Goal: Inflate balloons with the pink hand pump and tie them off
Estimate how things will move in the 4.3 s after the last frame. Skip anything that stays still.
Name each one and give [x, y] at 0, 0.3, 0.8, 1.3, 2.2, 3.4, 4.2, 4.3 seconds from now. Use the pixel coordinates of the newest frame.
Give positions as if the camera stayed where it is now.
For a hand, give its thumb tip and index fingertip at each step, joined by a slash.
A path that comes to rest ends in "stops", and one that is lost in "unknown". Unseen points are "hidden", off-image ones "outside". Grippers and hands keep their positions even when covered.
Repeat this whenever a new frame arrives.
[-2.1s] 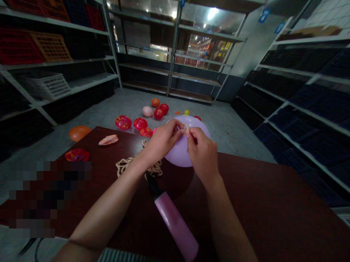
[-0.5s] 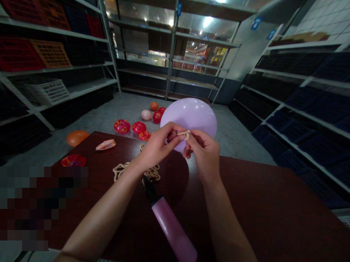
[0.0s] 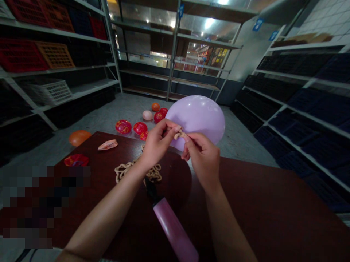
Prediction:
lilac balloon: [195, 122] [194, 126] [194, 124] [198, 120] [202, 118] [197, 118] [203, 120] [197, 116]
short beige string piece: [179, 134] [182, 136] [193, 140] [184, 135] [186, 142] [172, 135] [176, 137] [170, 137]
left hand: [182, 127]/[178, 131] [185, 132]/[181, 132] [192, 138]/[188, 140] [186, 130]/[180, 133] [192, 139]/[184, 142] [169, 118]/[165, 126] [179, 127]/[171, 122] [169, 124]/[162, 120]
right hand: [185, 137]/[181, 138] [179, 139]/[179, 135] [187, 139]/[189, 141] [186, 139]/[181, 143] [185, 140]/[182, 126] [181, 145]/[177, 147] [183, 143]/[183, 150] [179, 146]/[182, 157]

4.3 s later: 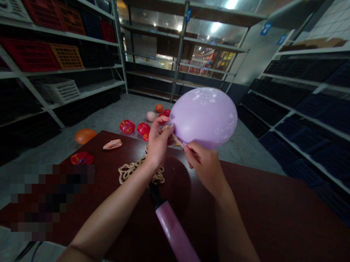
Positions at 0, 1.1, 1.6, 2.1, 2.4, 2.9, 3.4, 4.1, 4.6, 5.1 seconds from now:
lilac balloon: [203, 119] [182, 107] [164, 139] stops
peach patterned balloon: [113, 145] [113, 145] [113, 145] [113, 145] [113, 145] [117, 144] [141, 155] [174, 163] [174, 170] [174, 164]
pink hand pump: [173, 227] [173, 227] [173, 227] [173, 227] [173, 227] [151, 256] [162, 211] [193, 205] [192, 196] [191, 207]
left hand: [176, 126]/[168, 122] [173, 134]/[169, 128] unknown
right hand: [184, 149]/[187, 159] [189, 145]/[187, 144] [199, 146]/[196, 150] [172, 181]/[177, 182] [166, 216]/[178, 212] [165, 204]/[164, 199] [175, 178]/[167, 178] [195, 175]/[179, 174] [196, 172]/[180, 168] [195, 178]/[174, 172]

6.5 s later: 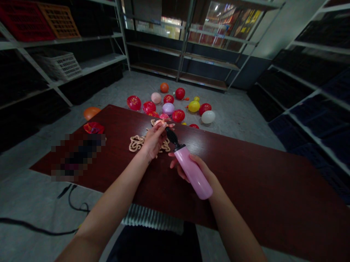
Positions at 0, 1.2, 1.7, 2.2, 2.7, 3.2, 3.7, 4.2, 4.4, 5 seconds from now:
peach patterned balloon: [161, 124] [163, 124] [161, 124] [161, 126] [152, 132] [133, 129] [105, 125] [109, 130] [121, 132] [122, 127]
pink hand pump: [190, 168] [195, 168] [192, 169] [190, 169] [185, 172] [174, 164] [184, 152] [186, 149] [181, 149] [177, 147]
left hand: [168, 123]/[168, 122] [170, 125]/[170, 122] [170, 127]/[170, 122] [169, 125]/[175, 127] [165, 119]/[174, 126] [142, 115]/[150, 124] [124, 116]/[126, 128] [128, 122]/[131, 132] [140, 125]/[142, 136] [144, 120]/[144, 133]
right hand: [189, 154]/[170, 155] [193, 150]/[171, 155] [188, 151]/[170, 155] [188, 151]/[170, 155] [177, 161]/[172, 158] [171, 170]/[170, 154] [188, 160]/[188, 146] [190, 155]/[193, 143] [186, 156]/[188, 145] [180, 154]/[184, 142]

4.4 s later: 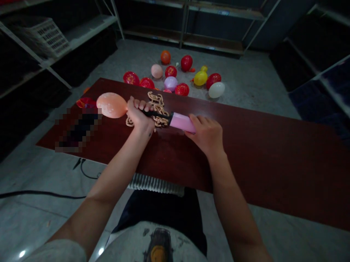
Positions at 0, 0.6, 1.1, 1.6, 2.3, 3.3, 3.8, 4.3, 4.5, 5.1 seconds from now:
peach patterned balloon: [112, 105] [113, 100] [86, 100] [105, 102] [104, 98] [109, 102] [106, 102] [87, 105] [89, 106] [115, 101]
pink hand pump: [180, 122] [176, 120] [188, 117] [184, 120] [181, 119] [180, 121] [171, 122] [184, 122] [185, 121] [175, 125]
left hand: [134, 97]/[136, 108] [137, 91]/[139, 106] [114, 90]/[117, 101] [134, 94]/[136, 108] [133, 94]/[133, 104] [137, 96]/[140, 107] [123, 90]/[137, 103] [108, 93]/[116, 105] [109, 94]/[117, 105] [136, 92]/[146, 110]
right hand: [187, 129]/[189, 117] [180, 127]/[185, 115] [195, 123]/[200, 112] [188, 126]/[193, 114] [185, 125]/[191, 113] [185, 128]/[189, 116] [173, 130]/[180, 117] [186, 129]/[193, 116] [189, 128]/[195, 116] [176, 133]/[183, 120]

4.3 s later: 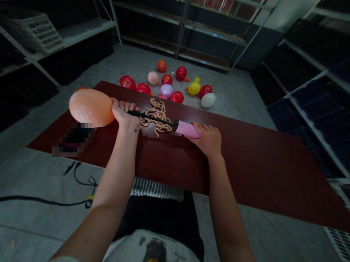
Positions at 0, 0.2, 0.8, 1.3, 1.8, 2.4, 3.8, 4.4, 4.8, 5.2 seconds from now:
peach patterned balloon: [92, 108] [94, 109] [123, 106] [102, 105] [91, 109] [120, 102] [101, 107] [117, 104] [104, 104] [94, 107]
pink hand pump: [185, 129] [187, 128] [176, 131] [173, 129] [187, 128] [179, 130] [187, 128] [178, 128] [182, 126] [193, 125]
left hand: [114, 98]/[122, 109] [115, 98]/[123, 110] [143, 99]/[151, 116] [124, 98]/[133, 109] [113, 99]/[120, 109] [143, 99]/[150, 117] [125, 99]/[132, 113] [146, 99]/[147, 115] [135, 101]/[137, 111] [123, 96]/[126, 108]
right hand: [186, 135]/[193, 124] [189, 135]/[195, 124] [177, 139]/[183, 127] [176, 137]/[180, 123] [187, 135]/[194, 123] [179, 139]/[186, 126] [188, 134]/[196, 125] [179, 135]/[187, 127] [185, 132]/[192, 124] [199, 130]/[205, 121]

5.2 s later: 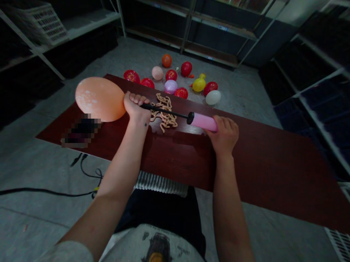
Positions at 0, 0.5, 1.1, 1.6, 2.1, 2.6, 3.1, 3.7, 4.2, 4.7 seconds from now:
peach patterned balloon: [101, 99] [111, 92] [124, 89] [96, 93] [84, 89] [120, 85] [110, 88] [85, 88] [113, 85] [114, 86]
pink hand pump: [200, 121] [194, 123] [185, 122] [198, 121] [198, 122] [186, 124] [185, 122] [200, 122] [190, 123] [184, 122]
left hand: [129, 89]/[133, 102] [143, 83]/[146, 103] [151, 92]/[154, 105] [132, 90]/[133, 101] [121, 85]/[126, 99] [150, 89]/[155, 106] [143, 88]/[148, 103] [124, 86]/[126, 99] [144, 87]/[148, 104] [149, 90]/[151, 105]
right hand: [205, 126]/[212, 117] [195, 129]/[202, 120] [186, 129]/[193, 120] [203, 126]/[209, 117] [197, 129]/[206, 116] [185, 132]/[194, 119] [186, 131]/[195, 117] [200, 129]/[209, 118] [191, 132]/[199, 121] [186, 130]/[194, 119]

